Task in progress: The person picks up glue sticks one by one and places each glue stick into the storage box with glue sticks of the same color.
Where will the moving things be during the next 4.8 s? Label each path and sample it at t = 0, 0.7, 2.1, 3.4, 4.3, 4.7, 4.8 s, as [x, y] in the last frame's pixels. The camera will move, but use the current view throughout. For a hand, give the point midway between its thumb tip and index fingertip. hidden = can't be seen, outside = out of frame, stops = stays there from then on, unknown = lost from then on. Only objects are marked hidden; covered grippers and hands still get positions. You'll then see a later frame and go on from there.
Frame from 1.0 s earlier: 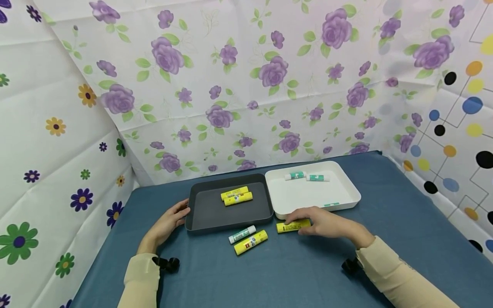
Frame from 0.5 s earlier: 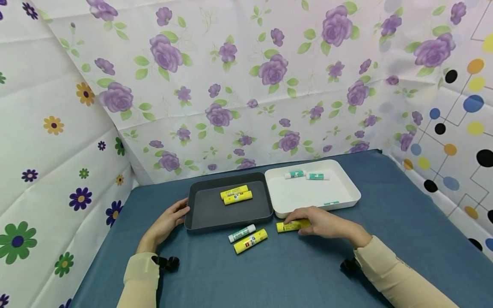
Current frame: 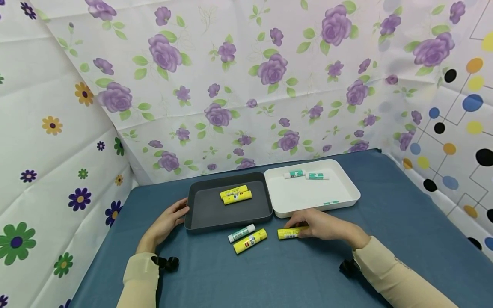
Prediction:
yellow glue stick: [293, 233] [291, 228] [245, 186] [210, 199] [208, 207] stops
right hand: [286, 230] [284, 224] [238, 185] [204, 197] [203, 206] stops

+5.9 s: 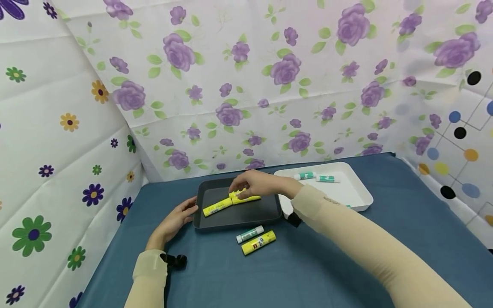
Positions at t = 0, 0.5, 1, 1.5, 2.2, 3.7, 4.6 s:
yellow glue stick: [259, 242] [259, 242] [259, 242] [259, 242] [259, 245] [257, 240] [250, 211]
right hand: [230, 194] [251, 206] [259, 221] [260, 230] [260, 237] [258, 235] [252, 209]

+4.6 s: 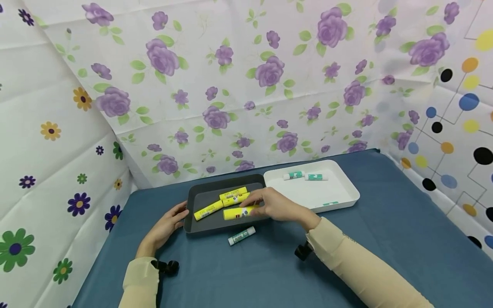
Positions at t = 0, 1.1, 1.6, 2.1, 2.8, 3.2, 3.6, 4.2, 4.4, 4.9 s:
yellow glue stick: [240, 212] [230, 187] [222, 184] [222, 188] stops
right hand: [242, 210] [230, 184] [222, 181] [222, 185] [219, 187] [220, 186] [221, 184] [228, 181] [230, 182] [238, 191]

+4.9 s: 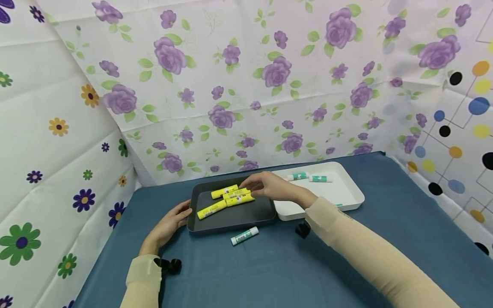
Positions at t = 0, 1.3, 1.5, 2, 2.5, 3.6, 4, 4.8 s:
green and white glue stick: [244, 235] [244, 235] [244, 235] [245, 236] [247, 239] [249, 247] [249, 243] [268, 211]
right hand: [242, 191] [243, 228] [242, 234] [244, 237] [245, 238] [245, 243] [246, 239] [265, 209]

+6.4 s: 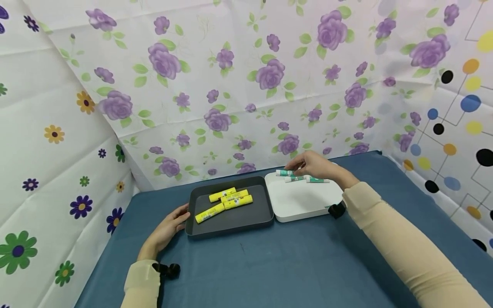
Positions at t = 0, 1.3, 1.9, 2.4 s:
green and white glue stick: [288, 173] [293, 179] [296, 184] [296, 182]
right hand: [285, 171] [287, 178] [292, 181] [292, 178]

